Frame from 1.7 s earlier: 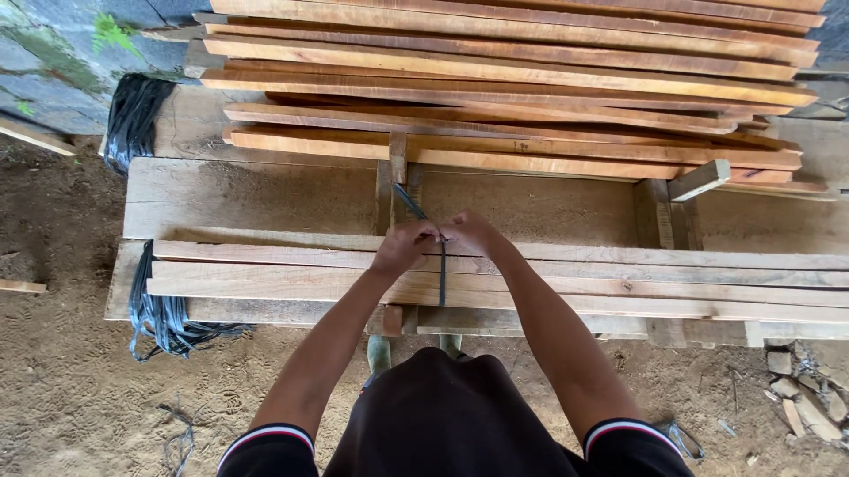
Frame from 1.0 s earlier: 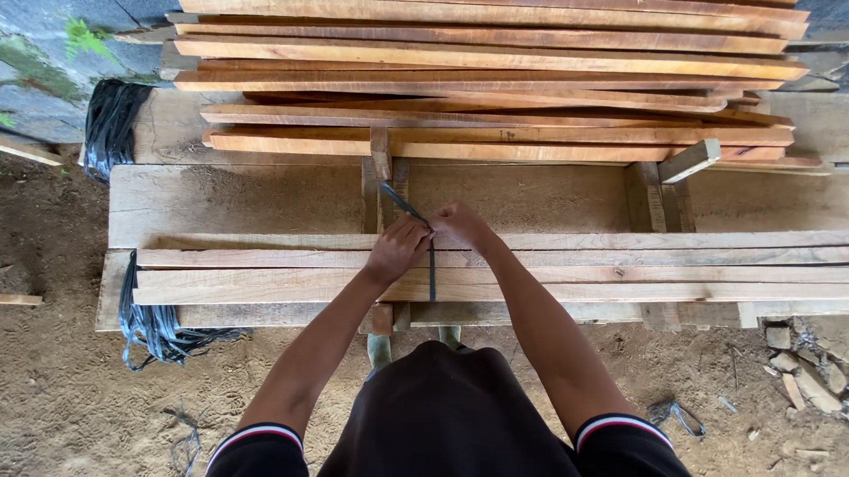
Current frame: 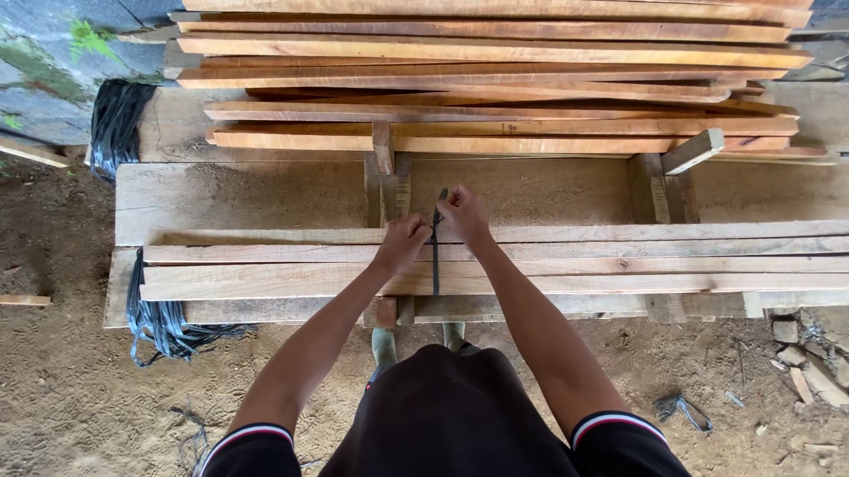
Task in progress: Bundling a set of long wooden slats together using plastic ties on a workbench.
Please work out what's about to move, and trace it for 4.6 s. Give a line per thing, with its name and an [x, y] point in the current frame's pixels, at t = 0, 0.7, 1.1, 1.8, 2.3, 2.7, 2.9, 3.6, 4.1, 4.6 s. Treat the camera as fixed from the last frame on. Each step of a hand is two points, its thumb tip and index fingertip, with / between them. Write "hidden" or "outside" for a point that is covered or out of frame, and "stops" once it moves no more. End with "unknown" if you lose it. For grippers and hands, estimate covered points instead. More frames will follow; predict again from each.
bundle of pale wooden slats: [523, 260] [523, 260] [523, 260] [516, 269] [520, 269] [522, 264] [522, 266] [513, 253] [479, 270] [478, 259]
black plastic tie: [435, 246] [435, 248] [439, 247] [443, 253] [445, 252] [444, 252] [446, 253] [446, 245] [416, 267] [419, 260]
left hand: [426, 226]/[425, 238] [435, 235]/[427, 248] [434, 232]/[428, 245] [335, 246]/[327, 248] [331, 244]/[323, 245] [332, 247]/[327, 245] [338, 244]/[324, 232] [326, 297]/[308, 259] [224, 299]/[230, 265] [230, 317]/[223, 271]
right hand: [444, 207]/[449, 207] [432, 199]/[432, 192] [437, 193]/[437, 194] [448, 234]/[459, 242] [457, 230]/[465, 242] [456, 228]/[464, 239] [457, 231]/[468, 238] [449, 252]/[481, 228] [265, 250]/[269, 220] [285, 255]/[279, 237]

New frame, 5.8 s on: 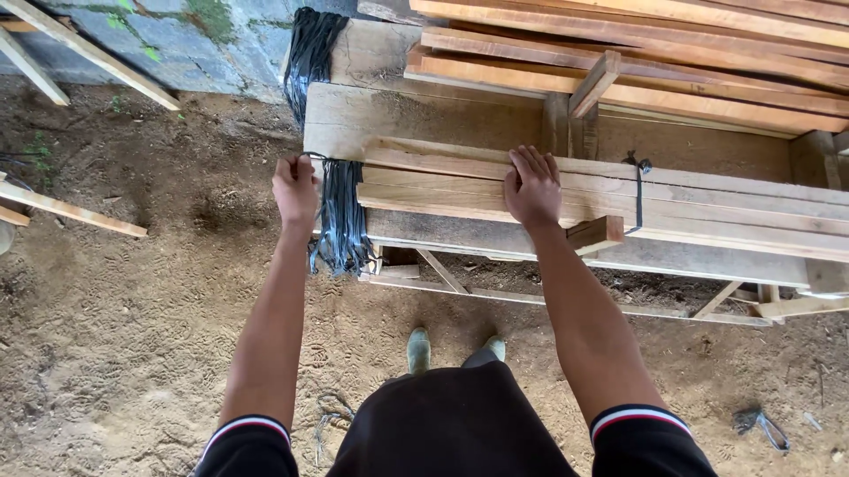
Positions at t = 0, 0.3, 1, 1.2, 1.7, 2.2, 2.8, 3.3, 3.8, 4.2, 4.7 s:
bundle of pale wooden slats: [670, 205] [670, 205] [670, 205] [670, 205] [670, 205] [670, 205] [670, 205] [670, 205] [670, 205] [691, 220] [689, 221]
black plastic tie: [326, 164] [331, 152] [616, 237] [648, 247] [735, 237] [783, 172] outside outside outside outside [837, 240]
left hand: [304, 158]/[309, 163] [329, 132]/[335, 134] [579, 189]/[591, 198] [600, 192]/[612, 207] [654, 170]/[667, 185] [765, 106]/[763, 115] outside outside outside [845, 214]/[823, 184] [828, 220]/[798, 189]
right hand: [511, 169]/[510, 151] [507, 174]/[512, 147] [635, 247]/[620, 257] [699, 272]/[692, 280] outside outside outside outside outside outside [847, 177]/[842, 183]

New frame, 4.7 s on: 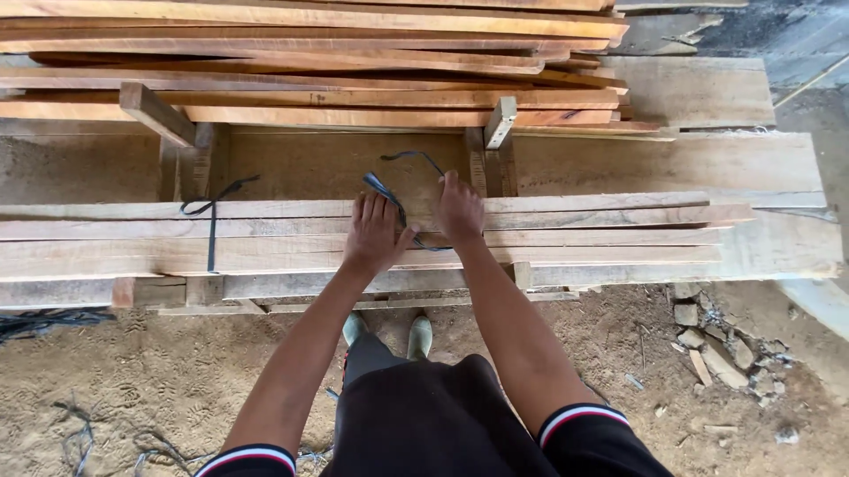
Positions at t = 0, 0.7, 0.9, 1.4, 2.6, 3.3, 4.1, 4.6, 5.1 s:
black plastic tie: [438, 246] [431, 251] [433, 252] [464, 258] [478, 255] [475, 255] [496, 263] [502, 269] [468, 284]
left hand: [416, 230]/[392, 200] [396, 272]/[405, 205] [398, 271]/[403, 207] [416, 268]/[418, 244] [412, 292]/[421, 274] [449, 279]/[448, 265] [444, 287]/[463, 287] [460, 296]/[471, 287] [457, 300]/[473, 287]
right hand: [442, 182]/[447, 187] [444, 186]/[449, 193] [443, 184]/[447, 191] [438, 190]/[441, 186] [452, 192]/[450, 185] [452, 200]/[448, 200] [471, 199]/[466, 193] [485, 221]/[478, 215] [491, 213]/[483, 196]

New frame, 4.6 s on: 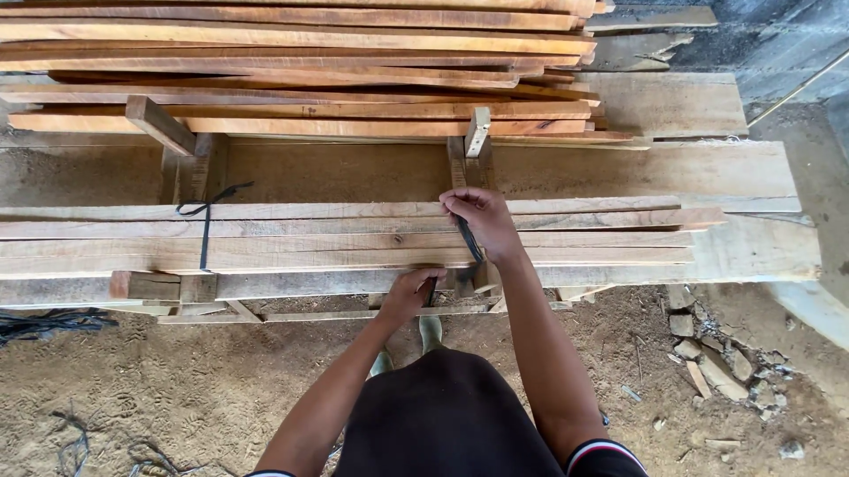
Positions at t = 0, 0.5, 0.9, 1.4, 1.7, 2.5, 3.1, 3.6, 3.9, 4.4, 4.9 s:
black plastic tie: [470, 252] [436, 265] [439, 228] [442, 220] [435, 224] [431, 223] [435, 224] [438, 228] [438, 234] [447, 229] [440, 228]
left hand: [434, 282]/[444, 272] [431, 286]/[445, 272] [438, 196]/[452, 183] [434, 180]/[438, 183] [435, 177]/[437, 191] [439, 190]/[437, 188] [447, 190]/[445, 189] [445, 195]/[447, 196] [441, 195]/[443, 197] [445, 197]/[449, 211] [437, 185]/[440, 202]
right hand: [447, 202]/[442, 197] [450, 192]/[442, 176] [448, 189]/[447, 193] [464, 179]/[457, 176] [474, 179]/[466, 178] [454, 189]/[457, 179] [450, 196]/[452, 185] [464, 183]/[462, 179] [455, 210]/[452, 203] [466, 200]/[454, 188] [455, 208]/[446, 202]

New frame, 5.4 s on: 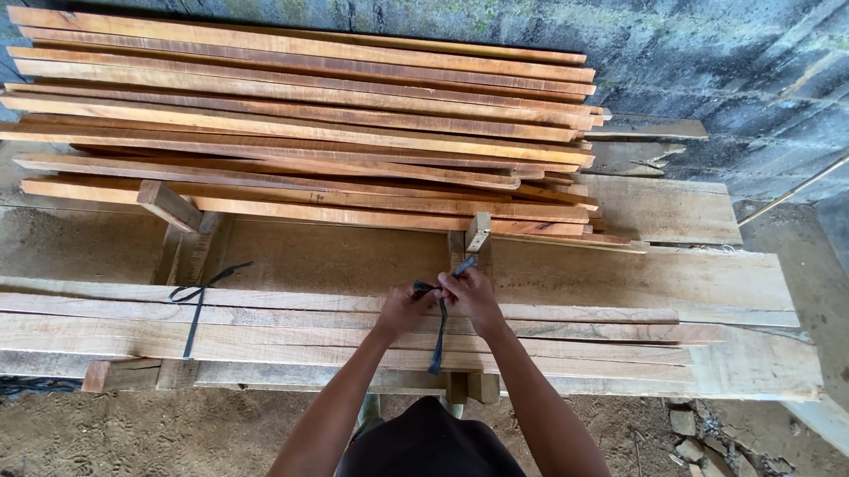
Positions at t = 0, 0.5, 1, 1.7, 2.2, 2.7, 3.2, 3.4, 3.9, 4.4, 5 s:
left hand: [438, 289]/[437, 299] [435, 282]/[436, 297] [433, 279]/[435, 290] [436, 278]/[427, 295] [439, 285]/[434, 298] [434, 284]/[423, 304] [434, 281]/[430, 294] [430, 278]/[428, 294] [438, 277]/[442, 283] [436, 300]/[438, 317] [442, 305]/[441, 320]
right hand: [441, 274]/[446, 280] [444, 282]/[446, 281] [443, 285]/[442, 280] [445, 270]/[449, 280] [441, 258]/[457, 267] [444, 261]/[452, 270] [438, 281]/[437, 273] [439, 277]/[438, 274] [439, 258]/[439, 264] [441, 230]/[440, 243] [406, 256]/[416, 266]

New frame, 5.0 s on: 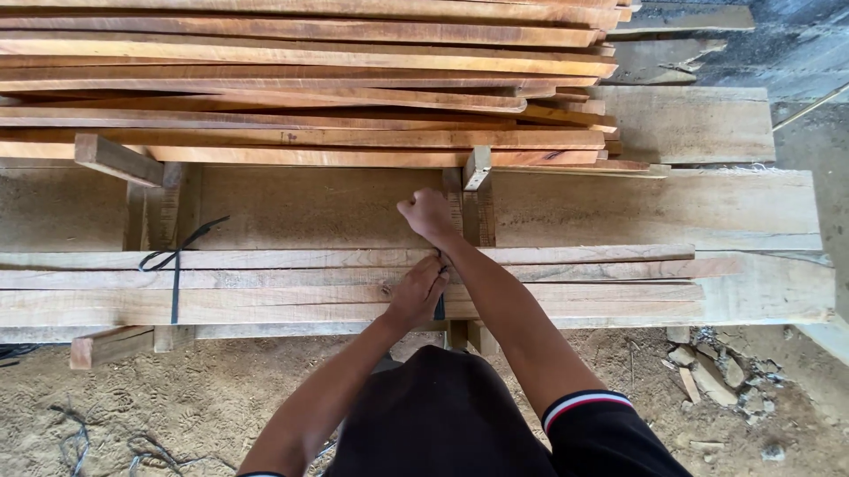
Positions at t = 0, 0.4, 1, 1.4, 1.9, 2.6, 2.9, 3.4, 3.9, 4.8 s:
left hand: [447, 266]/[446, 281] [452, 268]/[455, 269] [431, 251]/[424, 275] [435, 264]/[442, 280] [425, 241]/[424, 259] [438, 270]/[453, 261] [436, 268]/[452, 266] [423, 251]/[416, 269] [441, 266]/[439, 289] [436, 236]/[431, 252]
right hand: [406, 206]/[417, 218] [409, 210]/[417, 217] [424, 186]/[434, 202] [403, 216]/[411, 227] [415, 195]/[424, 211] [407, 206]/[419, 218] [403, 214]/[415, 221] [424, 185]/[431, 202] [399, 222]/[409, 227] [476, 214]/[471, 226]

